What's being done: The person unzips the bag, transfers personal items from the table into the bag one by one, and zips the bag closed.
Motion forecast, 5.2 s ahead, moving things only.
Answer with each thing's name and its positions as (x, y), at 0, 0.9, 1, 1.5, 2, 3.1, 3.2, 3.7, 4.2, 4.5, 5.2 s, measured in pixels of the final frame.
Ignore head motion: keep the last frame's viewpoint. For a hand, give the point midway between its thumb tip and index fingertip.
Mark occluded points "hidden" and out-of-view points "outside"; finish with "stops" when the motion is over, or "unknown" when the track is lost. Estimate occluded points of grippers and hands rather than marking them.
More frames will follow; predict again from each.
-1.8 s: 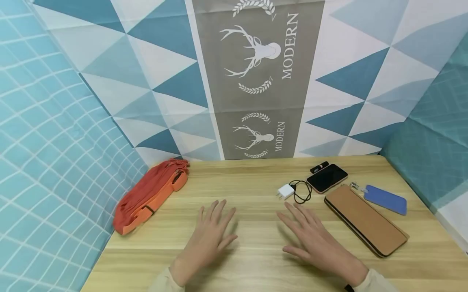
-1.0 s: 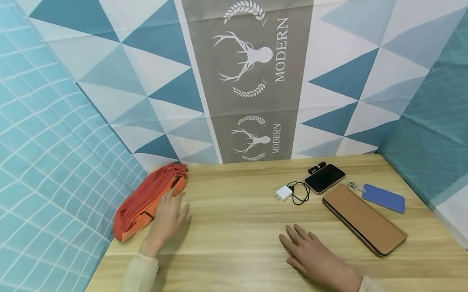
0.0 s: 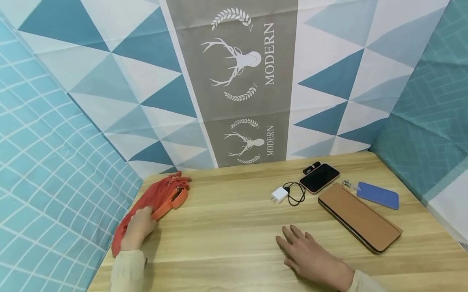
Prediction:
red-orange waist bag: (150, 205) (197, 197) (203, 197) (221, 210) (227, 217) (225, 224) (225, 224) (225, 221) (229, 216) (232, 215) (235, 215)
left hand: (145, 222) (191, 213) (197, 215) (215, 231) (215, 229) (255, 249) (254, 249) (255, 234) (245, 231) (243, 230) (218, 226)
right hand: (277, 254) (276, 255) (276, 256) (274, 256) (269, 213) (264, 234) (263, 235) (260, 236) (263, 235) stops

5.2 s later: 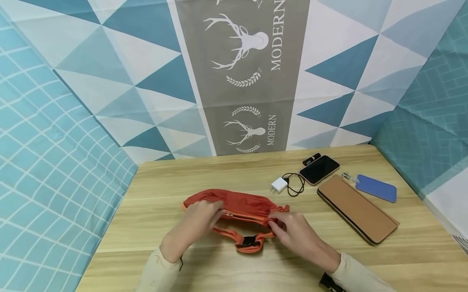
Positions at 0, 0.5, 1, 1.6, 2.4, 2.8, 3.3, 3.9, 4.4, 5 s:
left hand: (217, 217) (196, 210) (182, 207) (216, 219) (217, 204) (203, 191) (218, 197) (219, 200) (218, 202) (216, 203)
right hand: (264, 225) (268, 221) (270, 218) (270, 218) (237, 234) (241, 235) (245, 230) (293, 169) (326, 156) (325, 171)

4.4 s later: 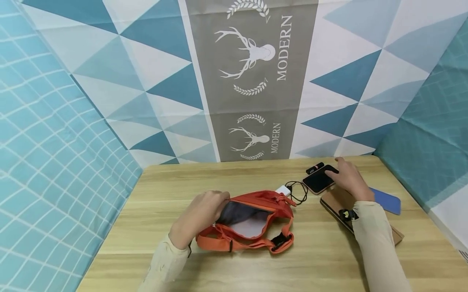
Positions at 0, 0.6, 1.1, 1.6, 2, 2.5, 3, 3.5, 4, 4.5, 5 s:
black smartphone: (320, 179) (319, 179) (320, 181) (317, 175) (313, 171) (309, 166) (279, 186) (238, 222) (232, 222) (241, 216) (236, 221)
right hand: (329, 165) (328, 179) (331, 178) (328, 166) (317, 159) (315, 155) (283, 179) (243, 227) (235, 221) (226, 232) (232, 241)

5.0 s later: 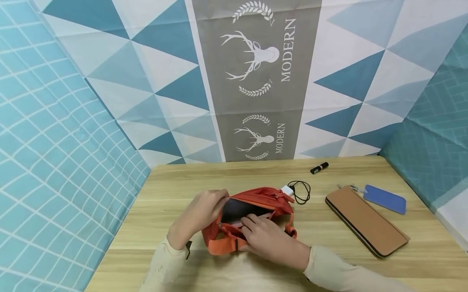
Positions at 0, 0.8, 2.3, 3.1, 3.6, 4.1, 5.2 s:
white charger with black cable: (292, 191) (292, 191) (292, 191) (285, 198) (293, 189) (281, 187) (237, 228)
right hand: (237, 238) (249, 238) (296, 183) (291, 197) (298, 183) (290, 178) (240, 220)

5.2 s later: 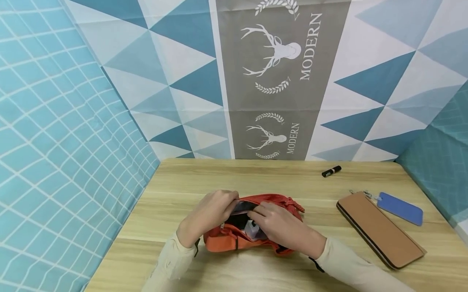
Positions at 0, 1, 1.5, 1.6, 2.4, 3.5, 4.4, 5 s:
small black USB stick: (331, 171) (331, 171) (331, 171) (331, 171) (331, 171) (327, 174) (309, 177) (279, 194)
right hand: (251, 220) (254, 229) (243, 242) (240, 248) (266, 228) (328, 174) (314, 182) (281, 199)

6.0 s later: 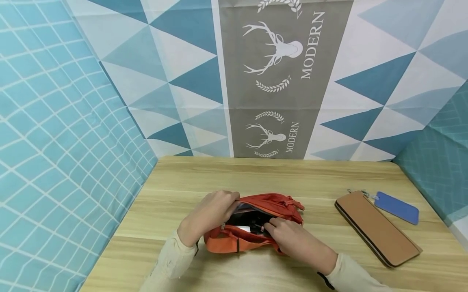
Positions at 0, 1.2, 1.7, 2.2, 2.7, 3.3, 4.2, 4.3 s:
red-orange waist bag: (253, 220) (257, 218) (260, 215) (257, 217) (260, 213) (267, 221) (261, 218) (261, 218)
left hand: (233, 208) (216, 234) (222, 230) (222, 228) (216, 224) (220, 216) (298, 233) (292, 230)
right hand: (265, 234) (221, 239) (236, 224) (268, 217) (311, 208) (318, 239) (300, 229) (298, 228)

